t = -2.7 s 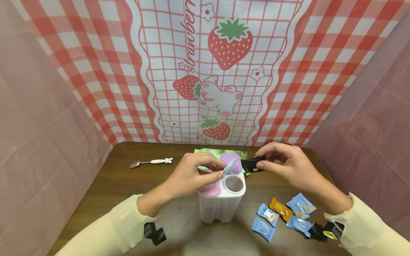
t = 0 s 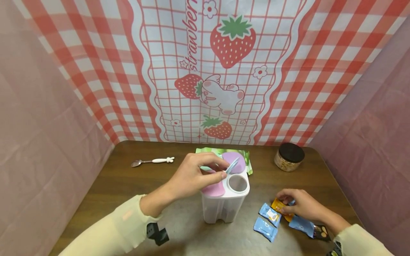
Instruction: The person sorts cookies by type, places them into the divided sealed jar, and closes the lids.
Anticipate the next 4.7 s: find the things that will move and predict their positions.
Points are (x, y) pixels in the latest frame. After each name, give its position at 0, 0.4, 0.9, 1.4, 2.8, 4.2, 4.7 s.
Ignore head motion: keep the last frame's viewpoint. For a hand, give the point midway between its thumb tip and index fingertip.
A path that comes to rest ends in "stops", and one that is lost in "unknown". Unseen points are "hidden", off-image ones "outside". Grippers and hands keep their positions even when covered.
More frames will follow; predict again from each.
orange cookie packet: (281, 209) (280, 208) (284, 206) (278, 189) (240, 180) hidden hidden
right hand: (276, 204) (274, 203) (277, 201) (276, 183) (240, 179) (266, 183) (302, 203)

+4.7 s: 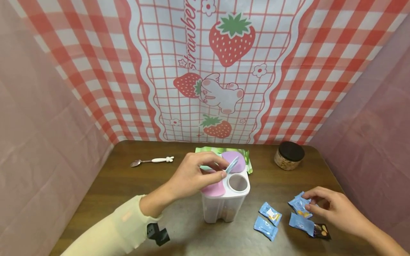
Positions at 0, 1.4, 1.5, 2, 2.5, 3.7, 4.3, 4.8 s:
dark brown cookie packet: (322, 231) (317, 230) (319, 230) (319, 206) (292, 176) (237, 181) hidden hidden
right hand: (303, 202) (319, 229) (321, 229) (320, 202) (298, 174) (238, 179) (241, 184) (273, 175)

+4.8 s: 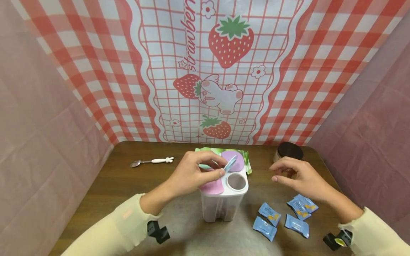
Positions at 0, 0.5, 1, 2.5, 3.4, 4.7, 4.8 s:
blue cookie packet: (306, 204) (306, 204) (305, 202) (300, 185) (270, 159) (235, 182) (235, 182)
right hand: (271, 175) (295, 189) (301, 197) (299, 179) (273, 156) (239, 180) (239, 181)

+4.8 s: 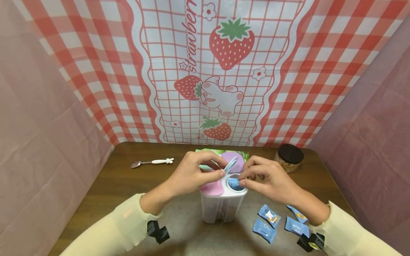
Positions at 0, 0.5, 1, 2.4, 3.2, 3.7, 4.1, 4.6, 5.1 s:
blue cookie packet: (297, 213) (297, 213) (297, 213) (297, 211) (294, 198) (278, 170) (256, 165) (237, 177) (232, 181)
right hand: (239, 183) (243, 181) (271, 180) (291, 206) (292, 191) (280, 167) (262, 161) (242, 173) (236, 183)

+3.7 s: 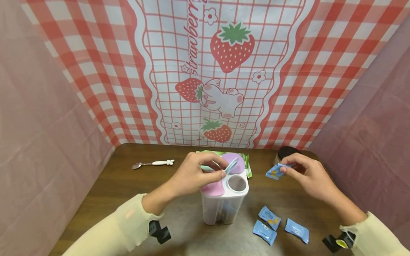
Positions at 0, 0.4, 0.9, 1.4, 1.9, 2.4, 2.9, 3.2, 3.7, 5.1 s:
blue cookie packet: (277, 171) (256, 165) (238, 177) (233, 181) (234, 182) hidden hidden hidden hidden hidden
blue cookie packet: (297, 230) (297, 230) (297, 230) (297, 230) (297, 230) (297, 230) (297, 230) (297, 230) (295, 229) (296, 219)
right hand: (280, 168) (262, 162) (242, 173) (236, 184) (237, 183) (238, 188) (265, 192) (278, 207) (290, 219) (293, 213)

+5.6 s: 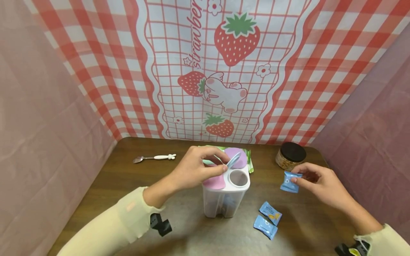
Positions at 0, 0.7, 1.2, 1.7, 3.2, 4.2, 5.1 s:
blue cookie packet: (291, 182) (251, 165) (240, 174) (237, 181) hidden hidden hidden
blue cookie packet: (270, 213) (270, 213) (270, 213) (270, 213) (270, 213) (269, 211) (265, 175)
right hand: (291, 177) (260, 164) (246, 173) (241, 179) (264, 203) (266, 205) (266, 171)

